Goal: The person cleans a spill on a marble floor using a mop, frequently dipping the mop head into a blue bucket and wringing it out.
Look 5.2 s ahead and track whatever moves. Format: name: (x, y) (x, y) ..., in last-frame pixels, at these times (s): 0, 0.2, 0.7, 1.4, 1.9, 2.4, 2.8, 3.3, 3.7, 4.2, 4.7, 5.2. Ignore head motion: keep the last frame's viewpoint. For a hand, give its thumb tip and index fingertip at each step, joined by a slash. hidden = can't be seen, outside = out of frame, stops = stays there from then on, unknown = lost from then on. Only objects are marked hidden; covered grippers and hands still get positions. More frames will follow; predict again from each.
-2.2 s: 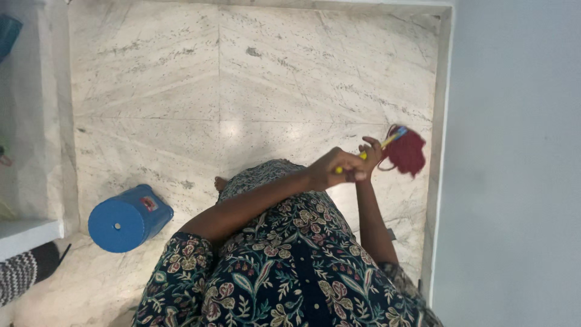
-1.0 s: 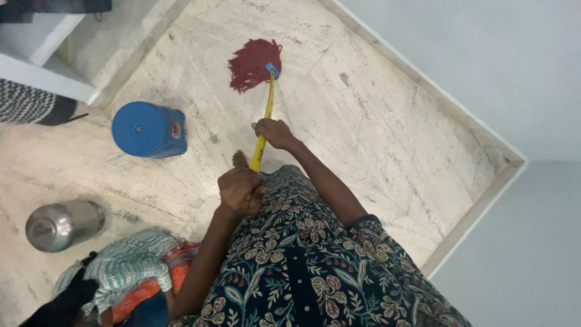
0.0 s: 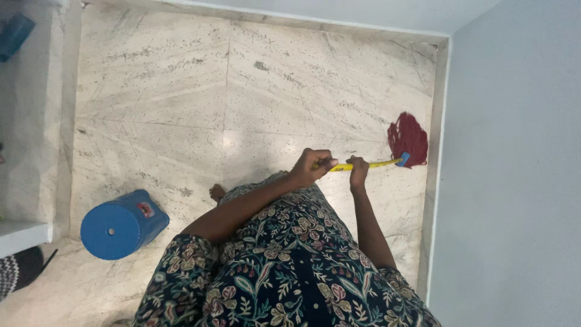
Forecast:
red string mop with yellow handle: (377, 164) (348, 165) (215, 128) (181, 159) (360, 151) (356, 171) (240, 135) (106, 151) (85, 176) (249, 130) (289, 113) (125, 120)
left hand: (336, 161)/(327, 170) (283, 156)/(281, 168) (120, 232)/(150, 221) (97, 252)/(99, 259) (334, 185)/(324, 184) (314, 171)/(308, 176) (144, 192)/(164, 195) (140, 221)/(133, 226) (19, 256)/(18, 274) (173, 144)/(180, 145) (233, 133)/(251, 149) (63, 200)/(122, 189)
right hand: (353, 155)/(346, 158) (314, 158)/(310, 160) (196, 153)/(200, 155) (177, 174)/(193, 180) (342, 151)/(339, 159) (331, 158)/(330, 162) (217, 138)/(225, 139) (131, 167)/(147, 170) (101, 179)/(127, 185) (235, 132)/(239, 139) (273, 128)/(267, 119) (139, 149)/(132, 150)

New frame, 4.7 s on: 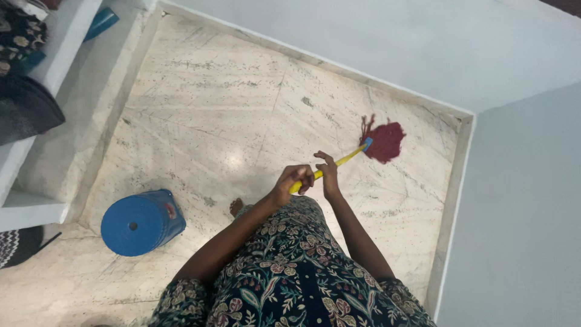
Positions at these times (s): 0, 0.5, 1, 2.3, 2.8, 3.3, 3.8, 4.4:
red string mop with yellow handle: (345, 159) (208, 136) (173, 115) (144, 158) (241, 183) (189, 169) (184, 155) (311, 184)
left hand: (299, 169)/(308, 186) (154, 202)/(195, 200) (215, 159)/(214, 142) (202, 164)/(196, 162) (310, 218)/(310, 210) (244, 196)/(241, 190) (248, 170)/(245, 168) (349, 241)/(347, 232)
right hand: (320, 167)/(316, 158) (202, 162)/(194, 161) (246, 149)/(235, 168) (211, 188)/(220, 200) (393, 281)/(382, 288) (246, 275)/(263, 270) (268, 206)/(275, 218) outside

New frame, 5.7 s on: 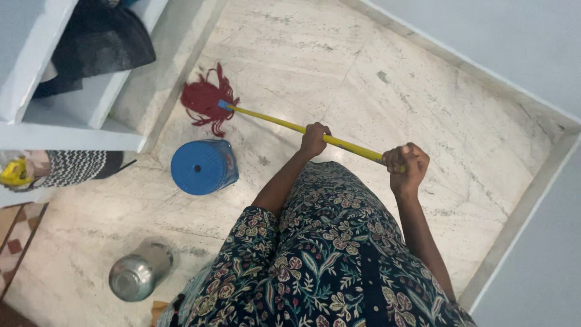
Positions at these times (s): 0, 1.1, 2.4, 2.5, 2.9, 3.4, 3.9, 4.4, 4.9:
red string mop with yellow handle: (283, 124) (439, 135) (270, 70) (288, 57) (383, 77) (395, 101) (329, 50) (263, 83) (333, 124)
left hand: (325, 137)/(329, 136) (449, 186)/(448, 177) (303, 87)/(296, 80) (319, 82)/(310, 75) (396, 139)/(396, 124) (389, 162)/(392, 153) (344, 97)/(338, 89) (303, 117)/(294, 111) (362, 176)/(375, 168)
right hand: (406, 147)/(404, 164) outside/(555, 261) (358, 107)/(352, 124) (361, 107)/(356, 124) (457, 176)/(442, 182) (444, 201)/(429, 212) (363, 111)/(360, 129) (350, 118)/(354, 136) (472, 205)/(454, 226)

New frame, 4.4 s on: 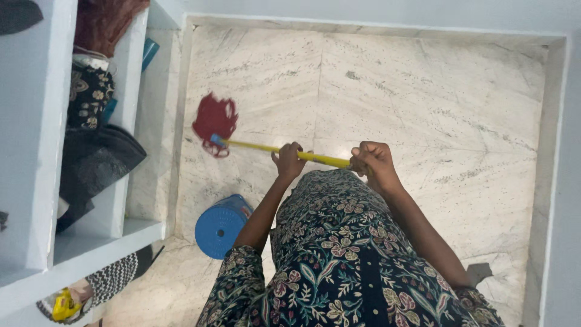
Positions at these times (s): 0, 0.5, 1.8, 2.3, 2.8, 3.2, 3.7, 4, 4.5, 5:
red string mop with yellow handle: (263, 147) (342, 161) (384, 124) (528, 171) (461, 119) (347, 95) (373, 97) (468, 91) (557, 199) (536, 112)
left hand: (311, 154)/(301, 152) (392, 191)/(402, 177) (326, 191)/(327, 179) (500, 163)/(494, 179) (401, 129)/(406, 144) (339, 174)/(349, 176) (327, 156)/(334, 159) (452, 120)/(449, 138) (557, 182)/(538, 195) (531, 149)/(519, 162)
right hand: (355, 150)/(367, 166) (520, 200)/(511, 225) (343, 164)/(345, 158) (470, 182)/(471, 178) (400, 143)/(402, 138) (331, 138)/(327, 128) (343, 131)/(343, 127) (421, 117)/(429, 112) (519, 194)/(519, 185) (506, 126)/(503, 118)

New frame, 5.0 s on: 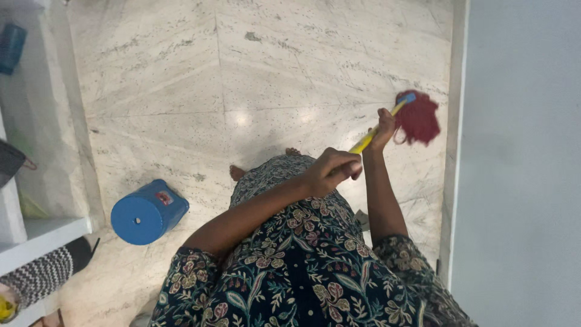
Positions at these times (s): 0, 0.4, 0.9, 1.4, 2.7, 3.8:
red string mop with yellow handle: (392, 113) (262, 79) (196, 129) (352, 120) (171, 114) (363, 154)
left hand: (360, 170)/(358, 180) (211, 146)/(233, 155) (54, 261)/(80, 242) (266, 112)/(277, 125) (62, 230)/(91, 222) (305, 142)/(307, 158)
right hand: (385, 118)/(384, 110) (254, 99)/(253, 106) (180, 160)/(197, 162) (325, 119)/(324, 123) (165, 149)/(176, 151) (339, 147)/(332, 151)

